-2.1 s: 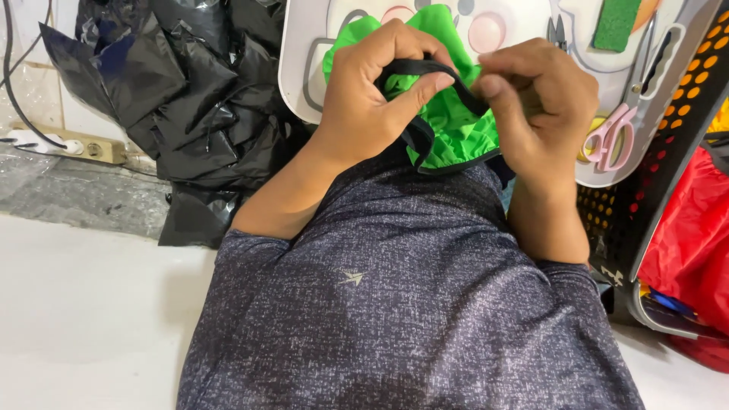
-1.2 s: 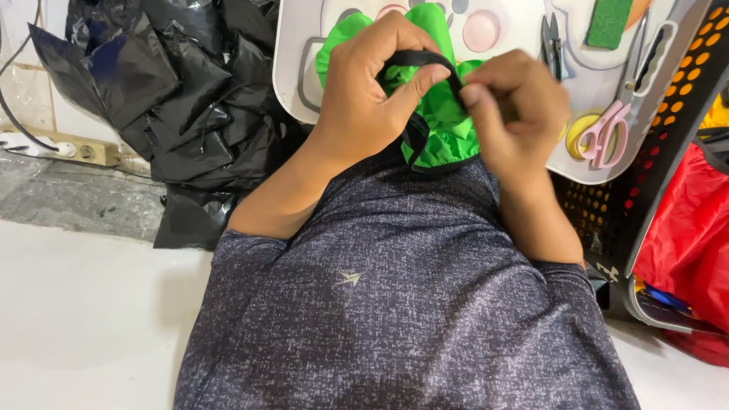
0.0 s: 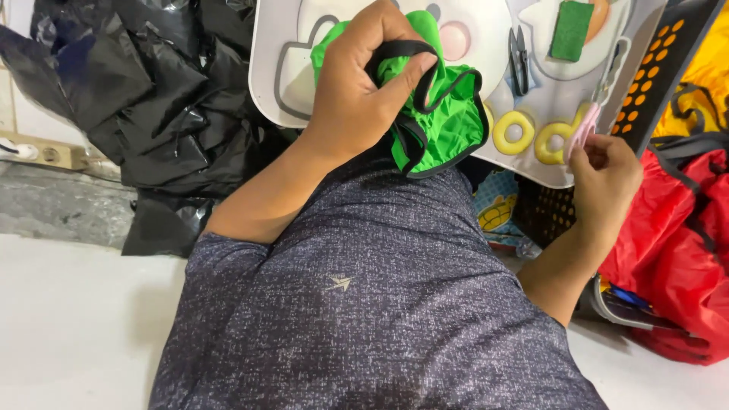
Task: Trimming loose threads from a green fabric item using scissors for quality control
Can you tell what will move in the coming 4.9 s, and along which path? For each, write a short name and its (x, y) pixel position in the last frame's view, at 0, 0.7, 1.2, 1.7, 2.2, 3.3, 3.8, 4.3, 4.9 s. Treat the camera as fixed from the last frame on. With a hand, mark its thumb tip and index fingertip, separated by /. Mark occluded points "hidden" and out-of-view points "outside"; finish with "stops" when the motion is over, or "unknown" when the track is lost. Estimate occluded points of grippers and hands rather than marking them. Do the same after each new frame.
green fabric cover with black trim: (435, 108) (418, 116) (411, 115) (410, 116) (417, 115) (414, 113) (414, 114) (427, 112) (460, 90)
pink-handled scissors: (595, 105) (478, 123) (467, 121) (494, 118) (486, 123) (465, 125) (475, 129) (491, 119) (591, 110)
left hand: (429, 55)/(409, 66) (436, 59)/(409, 66) (436, 62)/(412, 65) (434, 61)/(407, 66) (441, 65)/(417, 67) (438, 63)/(412, 67) (435, 63)/(412, 66) (437, 64)/(418, 66) (447, 65)/(423, 83)
right hand: (573, 144)/(580, 142) (451, 175)/(476, 143) (447, 179)/(469, 149) (461, 168)/(483, 144) (464, 185)/(488, 152) (445, 186)/(469, 161) (452, 184)/(472, 161) (462, 166)/(481, 151) (562, 141)/(576, 151)

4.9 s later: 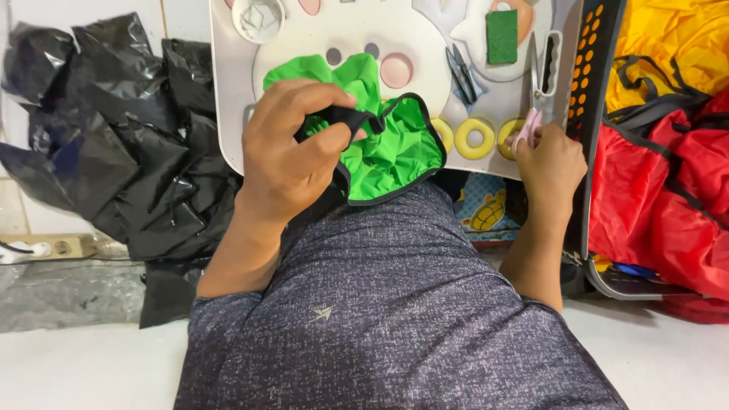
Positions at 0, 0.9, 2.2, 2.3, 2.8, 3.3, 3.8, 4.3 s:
green fabric cover with black trim: (376, 134) (394, 128) (332, 105) (334, 103) (340, 109) (336, 114) (351, 101) (363, 86)
pink-handled scissors: (536, 105) (535, 89) (514, 90) stops
left hand: (360, 116)/(340, 137) (368, 133)/(371, 127) (361, 146)/(368, 141) (351, 136)/(359, 140) (347, 131)/(353, 146) (344, 132)/(345, 139) (284, 97)/(287, 107) (174, 60)/(194, 77)
right hand: (520, 137)/(536, 143) (511, 143)/(532, 125) (390, 137)/(388, 133) (386, 147)/(384, 127) (379, 137)/(392, 143) (368, 142)/(377, 123) (430, 114)/(433, 136) (505, 94)/(506, 117)

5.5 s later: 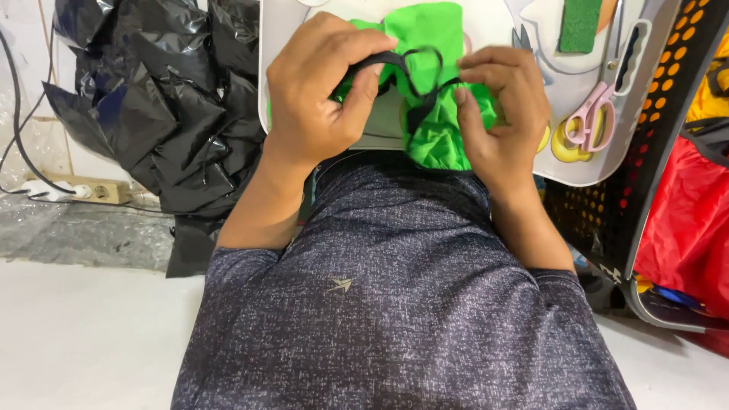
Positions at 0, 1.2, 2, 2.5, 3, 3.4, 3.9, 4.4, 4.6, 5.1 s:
green fabric cover with black trim: (427, 80) (411, 88) (398, 77) (427, 73) (326, 88) (380, 46) (418, 85) (420, 81) (424, 84) (419, 90)
left hand: (380, 59)/(392, 48) (394, 101)/(392, 110) (430, 127)/(427, 114) (338, 65)/(333, 74) (140, 84)/(131, 68) (400, 91)/(407, 89) (371, 73)/(366, 73) (360, 60)/(356, 62) (384, 62)/(388, 57) (406, 74)/(395, 93)
right hand: (464, 85)/(466, 78) (480, 106)/(471, 104) (434, 121)/(441, 111) (545, 104)/(551, 109) (424, 108)/(431, 82) (425, 113)/(458, 94) (530, 106)/(527, 111) (554, 104)/(557, 107) (532, 103)/(536, 109) (482, 163)/(470, 111)

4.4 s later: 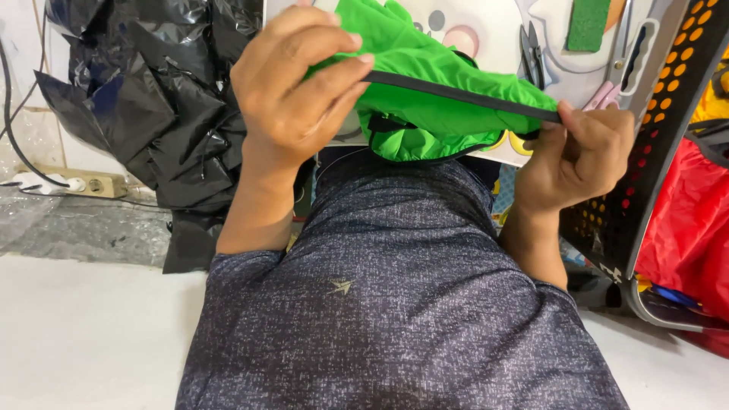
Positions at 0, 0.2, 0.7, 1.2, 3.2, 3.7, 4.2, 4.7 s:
green fabric cover with black trim: (427, 82) (431, 85) (427, 92) (427, 97) (420, 70) (411, 90) (414, 96) (416, 103)
left hand: (368, 60)/(364, 62) (393, 62)/(397, 58) (414, 76)/(403, 95) (418, 79)/(401, 74) unknown
right hand: (559, 108)/(563, 112) (538, 107)/(541, 113) (489, 167)/(478, 114) (495, 102)/(494, 106) (548, 108)/(545, 121) (493, 98)/(505, 93) (488, 99)/(488, 93) (523, 90)/(523, 92)

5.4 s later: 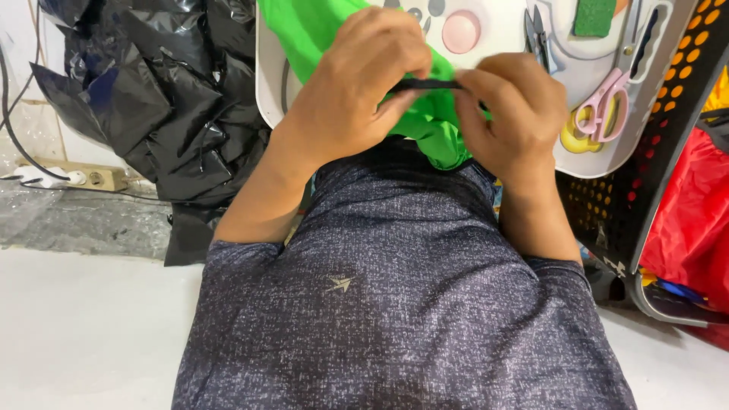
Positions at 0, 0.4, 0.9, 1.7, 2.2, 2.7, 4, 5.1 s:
green fabric cover with black trim: (421, 97) (426, 63) (425, 69) (411, 58) (420, 72) (413, 100) (421, 101) (407, 105)
pink-handled scissors: (622, 66) (622, 66) (622, 66) (622, 66) (622, 66) (622, 66) (629, 59) (523, 106)
left hand: (423, 87)/(417, 75) (334, 51)/(337, 62) (365, 63)/(362, 52) (416, 102)/(412, 79) (401, 91)/(415, 96) (398, 73)/(398, 88) (424, 52)/(415, 43) (433, 63)/(431, 54)
right hand: (460, 80)/(462, 77) (550, 82)/(546, 82) (554, 83)/(554, 90) (436, 93)/(434, 91) (451, 92)/(453, 94) (464, 92)/(462, 94) (602, 108)/(617, 118) (483, 185)/(518, 121)

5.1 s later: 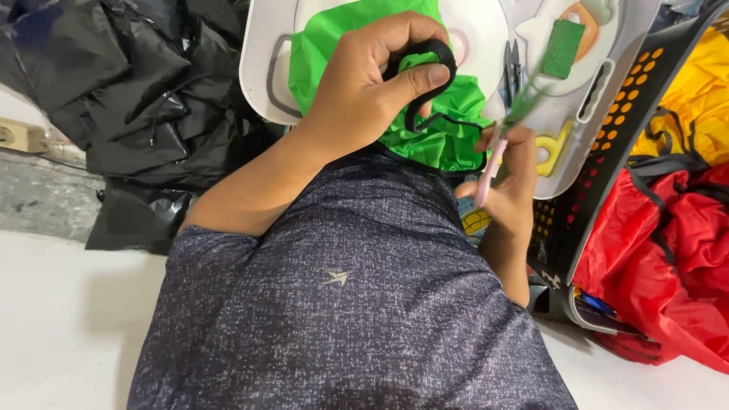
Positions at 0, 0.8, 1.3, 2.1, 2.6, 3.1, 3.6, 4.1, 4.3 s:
green fabric cover with black trim: (416, 105) (407, 71) (411, 71) (414, 80) (407, 78) (402, 74) stops
pink-handled scissors: (503, 128) (472, 124) (488, 118) (469, 143) (461, 143) (461, 140) (454, 147) (465, 143) (453, 149)
left hand: (448, 69)/(447, 61) (449, 77)/(453, 71) (449, 80)/(448, 74) (450, 86)/(436, 70) (447, 82)/(426, 68) (441, 79)/(423, 66) stops
right hand: (461, 195)/(495, 141) (437, 179)/(474, 149) (444, 171)/(477, 149) (458, 214)/(464, 176) (454, 214)/(458, 179) (456, 209)/(457, 180) (456, 219)/(459, 187) (465, 217)/(462, 185) (457, 221)/(459, 189)

